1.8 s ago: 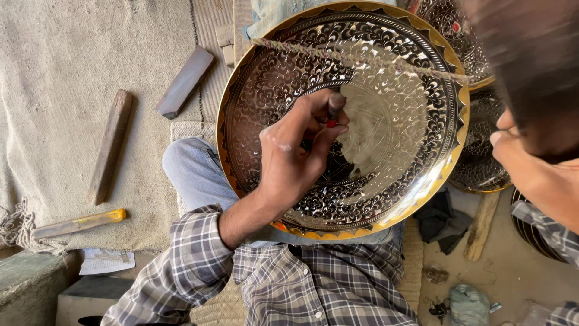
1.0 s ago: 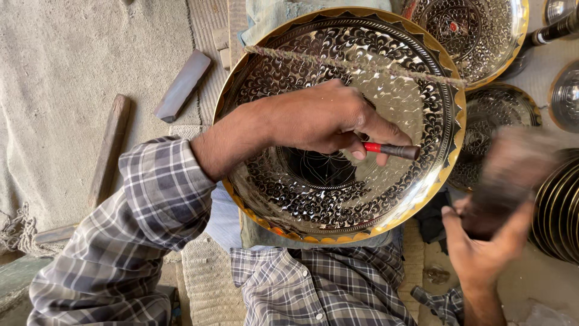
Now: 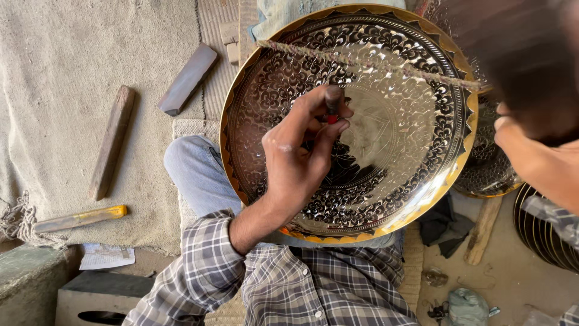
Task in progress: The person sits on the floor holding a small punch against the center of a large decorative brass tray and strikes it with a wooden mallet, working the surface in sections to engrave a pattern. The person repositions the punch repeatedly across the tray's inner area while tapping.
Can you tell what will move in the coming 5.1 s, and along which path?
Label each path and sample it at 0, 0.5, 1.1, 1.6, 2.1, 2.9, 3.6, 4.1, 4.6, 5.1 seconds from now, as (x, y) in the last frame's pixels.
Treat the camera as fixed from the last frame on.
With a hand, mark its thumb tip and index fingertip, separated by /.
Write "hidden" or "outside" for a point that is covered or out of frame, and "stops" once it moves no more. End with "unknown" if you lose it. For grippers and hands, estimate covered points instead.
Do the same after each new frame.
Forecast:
small metal punch with red band: (333, 109) (368, 103) (391, 129) (341, 106) (323, 106) (394, 128) (389, 115) (343, 100) (369, 106) (400, 148)
dark wooden mallet: (525, 63) (471, 77) (475, 128) (452, 59) (420, 44) (494, 146) (496, 123) (456, 67) (467, 96) (476, 176)
left hand: (340, 123)/(333, 90) (362, 116)/(380, 84) (365, 134)/(403, 115) (345, 118)/(342, 85) (340, 117)/(319, 93) (374, 139)/(410, 116) (371, 124)/(408, 99) (351, 113)/(345, 76) (362, 121)/(371, 91) (381, 154)/(427, 145)
right hand: (498, 126)/(479, 78) (509, 132)/(516, 64) (489, 171)/(512, 143) (509, 115)/(484, 52) (503, 98)/(458, 49) (468, 187)/(523, 147) (478, 179)/(532, 124) (511, 126)/(514, 76) (509, 141)/(507, 75) (439, 210)/(496, 182)

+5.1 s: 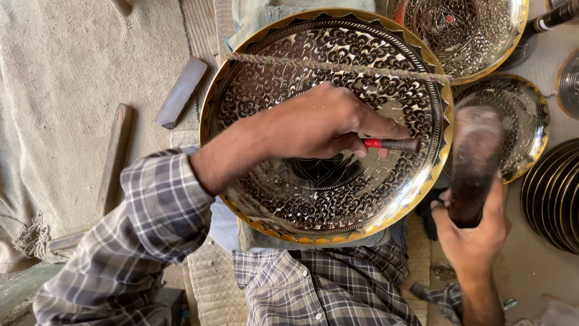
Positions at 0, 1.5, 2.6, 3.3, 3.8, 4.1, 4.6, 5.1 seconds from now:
small metal punch with red band: (386, 144) (355, 115) (316, 124) (379, 133) (384, 162) (384, 144) (381, 167) (378, 170)
dark wooden mallet: (473, 165) (442, 111) (478, 65) (454, 144) (474, 178) (500, 213) (496, 241) (453, 200)
left hand: (369, 152)/(413, 138) (352, 124)/(370, 95) (327, 128)/(313, 106) (359, 141)/(393, 117) (363, 165)/(407, 159) (362, 159)/(402, 134) (359, 166)/(406, 163) (360, 174)/(403, 170)
right hand: (440, 202)/(494, 170) (487, 154)/(506, 87) (525, 96)/(459, 113) (459, 186)/(507, 135) (431, 201)/(490, 176) (418, 206)/(484, 197) (421, 226)/(487, 225) (422, 220)/(463, 209)

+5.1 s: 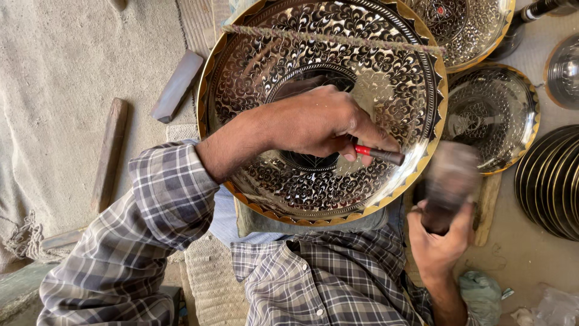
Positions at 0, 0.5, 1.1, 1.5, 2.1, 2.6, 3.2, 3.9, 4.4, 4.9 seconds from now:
small metal punch with red band: (375, 153) (358, 112) (321, 113) (323, 124) (364, 131) (380, 158) (392, 150) (389, 157) (387, 162) (374, 128)
dark wooden mallet: (450, 186) (456, 175) (540, 73) (410, 101) (441, 130) (473, 181) (443, 192) (494, 196) (445, 181) (525, 187)
left hand: (358, 158)/(399, 151) (355, 122)/(370, 97) (328, 124)/(317, 96) (334, 126)/(322, 98) (351, 135)/(377, 114) (362, 170)/(406, 151) (367, 168)/(410, 155) (363, 166)/(415, 151) (368, 170)/(412, 160) (357, 140)/(388, 109)
right hand: (420, 208)/(461, 192) (426, 198)/(475, 181) (486, 128)/(497, 126) (491, 122)/(453, 115) (471, 169)/(493, 118) (427, 202)/(474, 174) (415, 208)/(461, 195) (432, 207)/(489, 196) (427, 205)/(479, 183) (467, 187)/(542, 176)

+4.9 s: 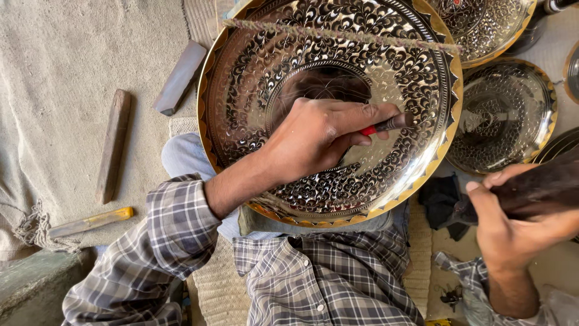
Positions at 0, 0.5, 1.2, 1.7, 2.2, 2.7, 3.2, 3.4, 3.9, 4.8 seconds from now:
small metal punch with red band: (381, 127) (339, 108) (355, 116) (375, 119) (383, 127) (383, 141) (388, 159) (387, 170) (391, 164) (354, 117)
dark wooden mallet: (538, 190) (458, 108) (444, 87) (499, 86) (475, 146) (531, 212) (449, 180) (468, 198) (507, 239) (462, 132)
left hand: (363, 138)/(397, 108) (353, 120)/(348, 94) (359, 126)/(356, 101) (365, 131)/(383, 102) (373, 146)/(404, 117) (364, 150)/(400, 128) (369, 169)/(409, 153) (367, 174)/(411, 166) (370, 176)/(419, 166) (352, 132)/(353, 100)
right hand: (476, 188)/(557, 180) (478, 159)/(493, 99) (506, 135)/(502, 65) (500, 154)/(509, 85) (459, 186)/(504, 147) (479, 202)/(574, 200) (433, 203)/(493, 185) (428, 211)/(491, 197) (438, 219)/(533, 233) (479, 173)/(509, 144)

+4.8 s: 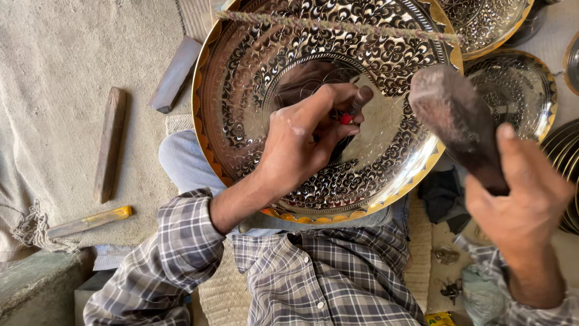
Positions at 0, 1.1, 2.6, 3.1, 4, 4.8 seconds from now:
small metal punch with red band: (353, 110) (388, 156) (320, 111) (350, 118) (378, 160) (342, 113)
dark wooden mallet: (461, 125) (516, 173) (567, 106) (431, 98) (507, 184) (448, 87)
left hand: (351, 126)/(352, 93) (369, 155)/(413, 145) (332, 125)/(315, 92) (348, 127)/(360, 94) (360, 161)/(405, 149) (333, 120)/(347, 93)
right hand: (478, 166)/(509, 136) (443, 190)/(469, 178) (503, 128)/(525, 127) (475, 144)/(486, 75) (439, 192)/(479, 175) (473, 141)/(477, 83)

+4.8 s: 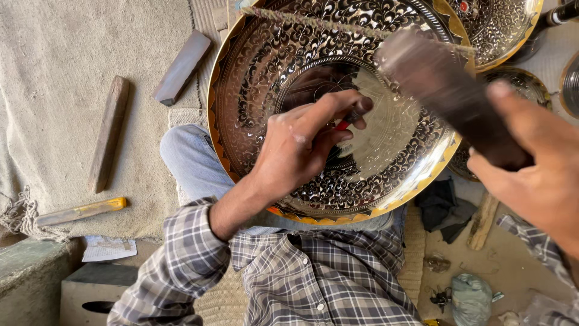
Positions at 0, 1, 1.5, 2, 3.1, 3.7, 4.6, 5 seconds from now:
small metal punch with red band: (351, 118) (323, 122) (335, 122) (324, 129) (364, 129) (377, 155) (367, 138) (331, 126)
dark wooden mallet: (454, 100) (414, 81) (440, 67) (407, 98) (473, 103) (499, 163) (445, 146) (416, 111)
left hand: (341, 124)/(358, 98) (337, 130)/(318, 106) (338, 133)/(335, 106) (334, 133)/(316, 115) (348, 139)/(375, 114) (360, 161)/(402, 145) (350, 146)/(386, 121) (332, 133)/(337, 101)
right hand: (475, 153)/(483, 97) (482, 109)/(445, 56) (483, 124)/(475, 95) (484, 111)/(437, 66) (463, 166)/(485, 111) (447, 191)/(501, 157) (467, 179)/(526, 135) (474, 147)/(473, 78)

